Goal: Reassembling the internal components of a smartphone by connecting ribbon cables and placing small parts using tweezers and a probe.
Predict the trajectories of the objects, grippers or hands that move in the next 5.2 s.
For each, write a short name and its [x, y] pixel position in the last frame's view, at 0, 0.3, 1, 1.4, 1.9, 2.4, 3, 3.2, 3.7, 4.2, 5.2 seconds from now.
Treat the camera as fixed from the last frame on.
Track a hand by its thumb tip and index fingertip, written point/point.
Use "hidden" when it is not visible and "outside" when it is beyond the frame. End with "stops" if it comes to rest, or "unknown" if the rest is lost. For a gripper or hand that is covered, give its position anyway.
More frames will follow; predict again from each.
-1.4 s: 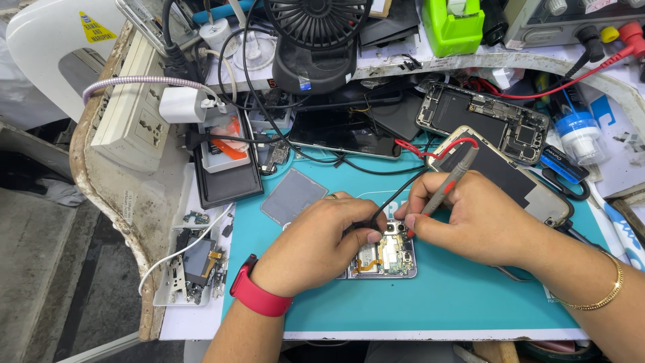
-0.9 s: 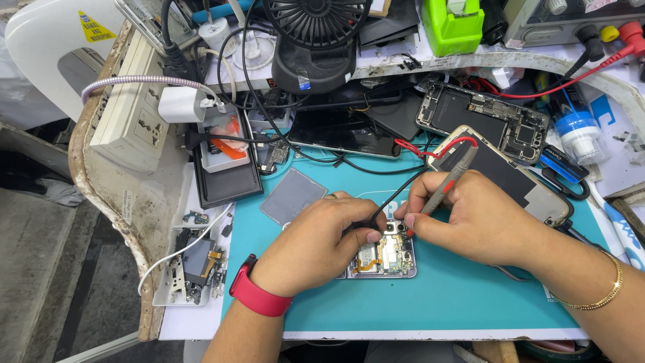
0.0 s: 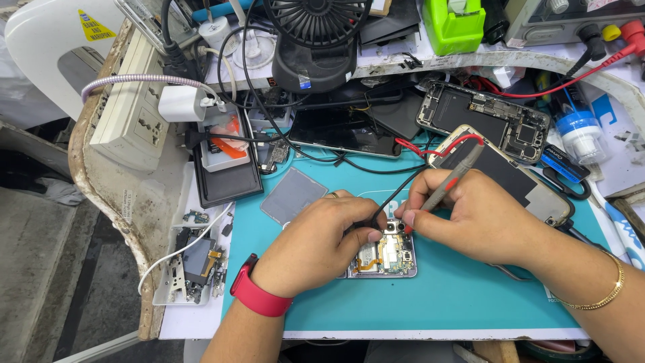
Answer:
grey and red test probe: [445, 187] [473, 152] [549, 168] [569, 191] [591, 219] stops
black test probe: [370, 219] [357, 186] [605, 260] stops
metal tweezers: hidden [470, 252] [470, 252] [470, 252] [475, 252] [456, 244] [433, 217] [426, 230] [418, 239] [401, 240] [404, 241]
opened flip smartphone: [370, 254] [370, 254] [370, 254] [370, 254] [370, 254] [353, 249] [356, 262] [363, 276] stops
left hand: [375, 233]/[377, 236] [362, 194]/[362, 179] [340, 193]/[351, 186] [314, 181]/[329, 176] [246, 272]/[255, 269] [388, 313]/[380, 265] [389, 302]/[380, 219] [392, 319]/[381, 230] [389, 318]/[379, 228] stops
right hand: [404, 217]/[412, 219] [441, 159]/[428, 146] [570, 179]/[530, 189] [583, 238]/[540, 213] [528, 272]/[521, 238] [453, 246]/[452, 236] [441, 225]/[436, 208] [438, 244]/[430, 225] [434, 250]/[430, 244] [428, 254]/[415, 244] [433, 252]/[420, 245]

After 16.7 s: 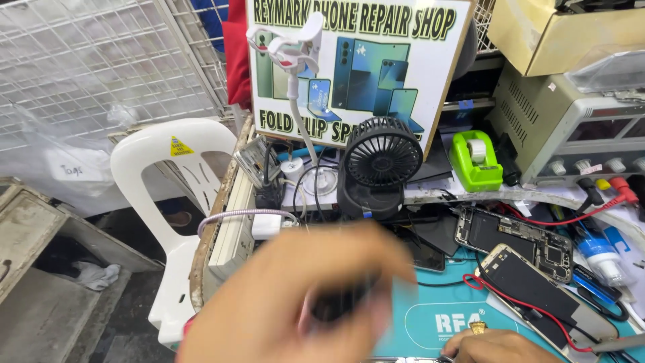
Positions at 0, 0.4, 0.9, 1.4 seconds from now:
metal tweezers: hidden hidden [448, 357] outside
black desk fan: [378, 167] [387, 157] [392, 159] [394, 138]
left hand: [374, 259]/[410, 244] [365, 127]/[352, 131] [398, 119]/[372, 114] [368, 77]/[343, 115]
right hand: outside [446, 291]/[432, 305] outside [466, 362]/outside

